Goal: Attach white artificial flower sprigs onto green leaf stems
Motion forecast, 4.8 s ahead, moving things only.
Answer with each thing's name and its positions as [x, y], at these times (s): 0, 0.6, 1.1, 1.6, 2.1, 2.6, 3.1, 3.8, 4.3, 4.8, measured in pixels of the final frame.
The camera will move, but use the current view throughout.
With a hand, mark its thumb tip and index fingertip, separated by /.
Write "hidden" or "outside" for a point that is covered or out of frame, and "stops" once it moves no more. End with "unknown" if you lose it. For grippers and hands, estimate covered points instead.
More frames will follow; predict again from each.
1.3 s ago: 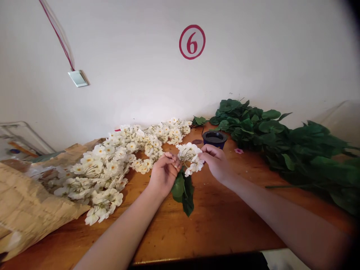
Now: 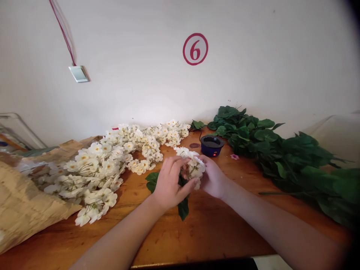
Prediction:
white flower sprig: [193, 170] [191, 166] [191, 170] [188, 190] [189, 194] [181, 184] [179, 179] [177, 176] [178, 174] [181, 177]
left hand: [195, 180]/[190, 161] [190, 175]/[193, 157] [197, 183]/[200, 166] [194, 186]/[203, 173] [192, 188]/[202, 182] [188, 179]/[194, 175] [188, 170]/[195, 167] [185, 166]/[193, 167] [184, 165]/[194, 169] [183, 166]/[193, 160]
right hand: [192, 158]/[188, 160] [198, 160]/[190, 156] [191, 162]/[185, 163] [184, 178]/[179, 173] [187, 182]/[179, 171] [187, 172]/[175, 175] [189, 169]/[176, 172] [185, 166]/[175, 176] [188, 168]/[177, 166] [188, 169]/[177, 168]

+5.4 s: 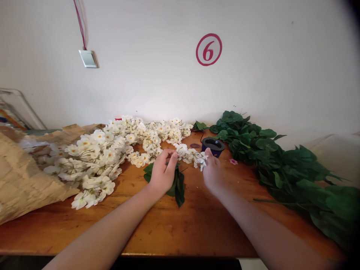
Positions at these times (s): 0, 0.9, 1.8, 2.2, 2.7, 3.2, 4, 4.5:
green leaf stem: [174, 182] [172, 187] [173, 188] [173, 189] [172, 193] [176, 192] stops
white flower sprig: [200, 159] [211, 139] [212, 137] [211, 128] [201, 168] [204, 169] stops
left hand: [176, 155]/[178, 156] [184, 174]/[179, 172] [183, 173]/[179, 175] [183, 173]/[180, 175] [184, 176]/[181, 173] [188, 173]/[184, 174] [188, 175]/[186, 176] [190, 176]/[185, 177]
right hand: [206, 148]/[203, 164] [213, 131]/[217, 139] [212, 131]/[215, 134] [214, 123]/[217, 131] [199, 157]/[205, 167] [201, 158]/[207, 168] [202, 159]/[211, 169] [202, 159]/[210, 169]

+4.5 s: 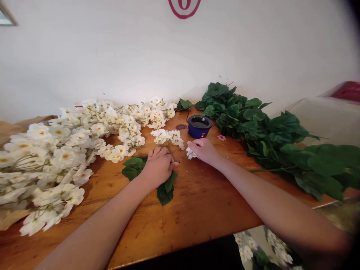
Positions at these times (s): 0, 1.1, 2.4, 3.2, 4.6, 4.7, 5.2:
right hand: [188, 142]/[197, 151] [188, 141]/[199, 150] [187, 142]/[197, 151] [186, 142]/[195, 152] [182, 159]/[188, 162] stops

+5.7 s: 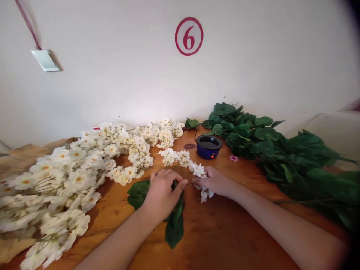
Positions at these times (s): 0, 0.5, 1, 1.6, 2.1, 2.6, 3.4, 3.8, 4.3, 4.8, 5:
green leaf stem: [172, 212] [163, 197] [169, 200] [165, 185] [166, 194] [179, 162] [177, 172] [177, 170] [177, 176] [178, 172] [177, 172]
white flower sprig: [202, 180] [202, 175] [199, 172] [202, 161] [126, 171] [127, 158] [111, 156] [119, 146] [114, 150] [113, 153] [114, 153]
left hand: [184, 180]/[180, 185] [155, 158]/[152, 165] [172, 186]/[166, 184] [162, 162]/[161, 167] [154, 163]/[154, 162] unknown
right hand: [192, 181]/[197, 184] [193, 176]/[198, 179] [190, 173]/[194, 175] [198, 167]/[200, 153] [182, 202]/[175, 197] [188, 178]/[188, 187] [181, 190]/[188, 203] [180, 190]/[185, 202] [178, 195]/[186, 205] [179, 193]/[186, 207] [180, 193]/[184, 204]

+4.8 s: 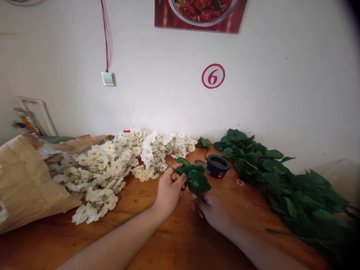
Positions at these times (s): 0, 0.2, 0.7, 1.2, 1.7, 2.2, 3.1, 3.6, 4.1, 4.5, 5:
green leaf stem: [193, 176] [192, 176] [193, 176] [193, 178] [195, 183] [193, 183] [194, 185] [194, 185] [199, 174] [202, 172] [199, 172]
white flower sprig: [148, 151] [148, 152] [148, 157] [145, 157] [144, 159] [154, 154] hidden hidden hidden hidden hidden
left hand: [187, 173]/[182, 167] [186, 173]/[180, 165] [187, 174]/[179, 164] [185, 169]/[186, 170] [187, 170]/[180, 176] [190, 174]/[182, 181] [191, 176]/[188, 187] [191, 177]/[188, 184] [178, 170]/[177, 175] [172, 167]/[173, 165] [156, 163]/[149, 156]

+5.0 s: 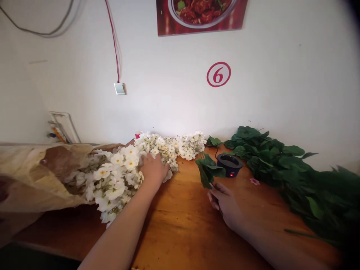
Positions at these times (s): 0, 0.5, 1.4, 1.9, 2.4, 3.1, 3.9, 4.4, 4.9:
green leaf stem: [209, 170] [206, 171] [208, 171] [191, 184] [188, 177] stops
white flower sprig: hidden hidden [169, 174] [176, 161] [211, 191] [219, 195] [214, 206] [205, 196] [190, 192]
left hand: [167, 163]/[160, 157] [176, 167]/[174, 161] [170, 158]/[170, 159] [173, 154]/[173, 155] [202, 178]/[204, 178] [215, 196]/[211, 198] [214, 197]/[220, 183] [207, 189]/[213, 179] [196, 181]/[206, 176]
right hand: [208, 183]/[211, 191] [206, 187]/[208, 193] [207, 185]/[209, 195] [208, 186]/[211, 196] [211, 185]/[209, 166] [214, 184]/[207, 174] [210, 187]/[209, 189] [204, 185]/[202, 188] [197, 178]/[187, 173]

